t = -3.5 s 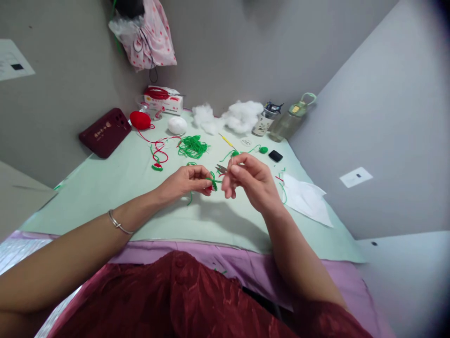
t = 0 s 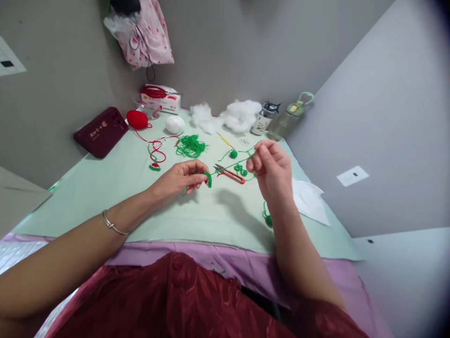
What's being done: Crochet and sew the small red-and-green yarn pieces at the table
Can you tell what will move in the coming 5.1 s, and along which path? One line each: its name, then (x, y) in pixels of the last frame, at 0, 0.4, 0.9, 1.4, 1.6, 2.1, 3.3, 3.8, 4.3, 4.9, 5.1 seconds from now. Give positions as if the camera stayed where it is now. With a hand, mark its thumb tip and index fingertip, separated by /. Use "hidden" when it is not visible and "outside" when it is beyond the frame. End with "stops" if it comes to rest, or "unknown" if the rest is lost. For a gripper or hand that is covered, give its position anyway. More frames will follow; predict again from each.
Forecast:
metal yarn needle: (255, 148) (242, 157) (229, 166) (217, 175) (214, 172) (216, 170) hidden (215, 174) (217, 173) (220, 171) (221, 171)
left hand: (210, 178)/(207, 176) (211, 177)/(211, 174) (210, 175)/(211, 175) (212, 179)/(212, 179) (211, 179)/(211, 177) (213, 182)/(209, 182) (210, 174)/(211, 175) (210, 175)/(211, 176) (214, 182)/(211, 184) (210, 177)/(210, 176) (210, 174)/(210, 176)
right hand: (265, 145)/(261, 149) (228, 169)/(220, 172) (228, 169)/(220, 174) (223, 173)/(217, 176) (219, 175)/(215, 175) (221, 171)/(217, 174) (227, 172)/(221, 176) (221, 173)/(218, 175) (213, 178)/(209, 180) (235, 167)/(233, 168) (228, 172)/(222, 175)

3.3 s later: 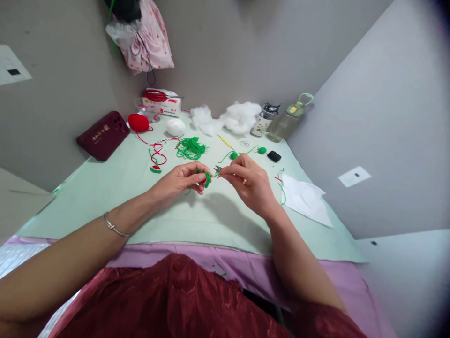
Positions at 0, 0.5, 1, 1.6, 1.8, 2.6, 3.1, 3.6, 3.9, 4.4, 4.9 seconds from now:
red-and-green crochet piece: (207, 179) (208, 181) (207, 186) (206, 182) (206, 180) (206, 180) (205, 184) (203, 188) (206, 180) (202, 178) (201, 180)
left hand: (209, 176)/(210, 176) (209, 176)/(210, 177) (213, 184)/(210, 185) (209, 178)/(210, 178) (209, 176)/(209, 178) (209, 177)/(208, 180) (211, 181)/(208, 184) (212, 186)/(208, 187) (210, 178)/(208, 181) (206, 172)/(204, 179) (207, 175)/(206, 182)
right hand: (226, 173)/(220, 177) (219, 175)/(217, 177) (212, 180)/(208, 182) (234, 168)/(231, 170) (226, 174)/(220, 177) (218, 176)/(214, 177) (212, 179)/(206, 174) (250, 150)/(247, 160) (262, 145)/(260, 153) (223, 172)/(216, 175) (224, 172)/(217, 176)

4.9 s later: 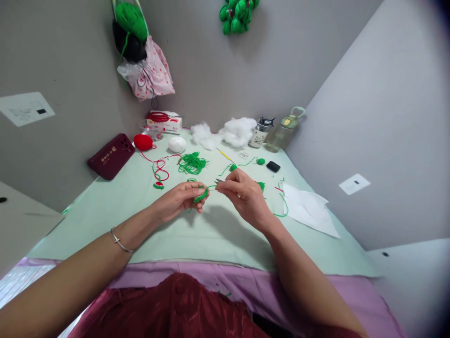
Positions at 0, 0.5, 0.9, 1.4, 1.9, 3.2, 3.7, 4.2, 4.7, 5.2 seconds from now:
red-and-green crochet piece: (202, 195) (203, 199) (202, 189) (204, 189) (203, 189) (208, 204) (210, 204) (204, 190) stops
orange-handled thread snips: (219, 182) (219, 182) (219, 182) (219, 182) (219, 182) (219, 182) (219, 182) (224, 185) (216, 187) (214, 190)
metal yarn needle: (215, 187) (213, 193) (213, 187) (213, 188) (212, 189) (211, 180) (232, 168) hidden hidden hidden
left hand: (207, 191)/(206, 198) (207, 191)/(209, 199) (208, 192)/(207, 188) (208, 190)/(208, 190) (208, 191)/(207, 191) (217, 208)/(215, 209) (217, 208)/(219, 210) (207, 190)/(210, 184) (205, 192)/(208, 180) (207, 195)/(210, 184)
right hand: (223, 187)/(216, 191) (216, 194)/(213, 196) (217, 189)/(213, 191) (220, 189)/(210, 190) (214, 192)/(213, 193) (210, 180)/(212, 185) (234, 165)/(235, 171) (232, 187)/(229, 190) (218, 190)/(218, 193) (214, 191)/(216, 199)

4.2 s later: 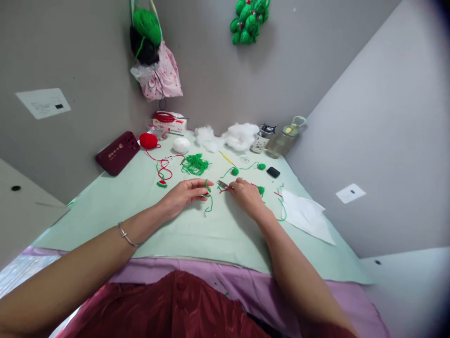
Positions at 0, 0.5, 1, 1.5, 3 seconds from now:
red-and-green crochet piece: (207, 190) (204, 188) (205, 190) (201, 186) (198, 197)
orange-handled thread snips: (226, 187) (219, 188) (217, 191) (221, 190) (219, 188)
left hand: (211, 190)/(214, 185) (209, 192)/(212, 181) (210, 195)/(214, 185) (206, 186)/(208, 179) (209, 190)/(208, 192)
right hand: (234, 189)/(231, 192) (221, 190)/(220, 194) (217, 192)/(218, 199) (223, 188)/(219, 191) (218, 175)/(219, 178)

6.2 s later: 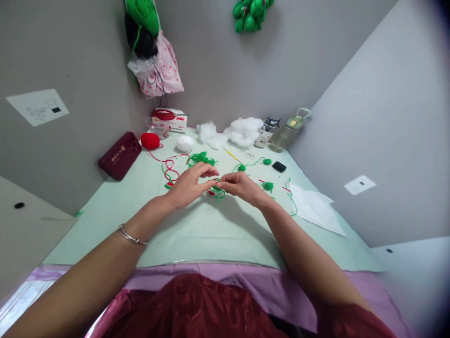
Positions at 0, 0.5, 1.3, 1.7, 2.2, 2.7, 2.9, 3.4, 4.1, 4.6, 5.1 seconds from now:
red-and-green crochet piece: (217, 183) (213, 178) (223, 174) (225, 176) (214, 173) (213, 175) (205, 169) (215, 178) (217, 180) (217, 185) (217, 185)
metal yarn needle: hidden hidden hidden hidden (227, 174) (223, 175) (220, 185) (225, 177) (222, 178) (231, 179) (231, 181)
right hand: (216, 183)/(221, 192) (216, 178)/(216, 183) (227, 172)/(233, 181) (227, 171)/(233, 182) (229, 169)/(229, 180) (221, 178)/(221, 181) (223, 183)/(224, 189) (228, 177)/(226, 175) (224, 180)/(221, 183) (236, 178)/(230, 178) (238, 177)/(230, 182)

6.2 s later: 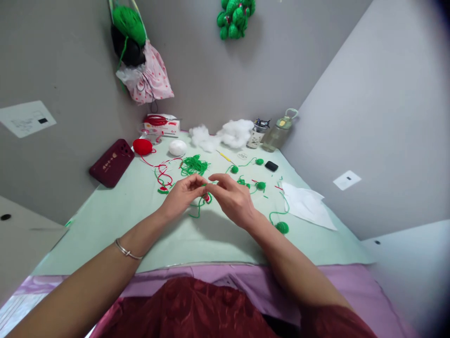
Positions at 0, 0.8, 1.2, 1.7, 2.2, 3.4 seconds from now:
red-and-green crochet piece: (205, 185) (202, 183) (203, 185) (201, 183) (196, 179) (204, 181)
metal yarn needle: hidden (208, 181) (210, 179) (213, 176) (226, 163) (211, 176)
left hand: (211, 187)/(208, 187) (207, 185)/(203, 185) (208, 186)/(205, 186) (206, 184)/(200, 181) (203, 180)/(195, 179) (204, 183)/(201, 181)
right hand: (217, 188)/(206, 190) (211, 186)/(208, 185) (212, 187)/(205, 190) (214, 178)/(215, 181) (225, 173)/(225, 174) (220, 182)/(210, 182)

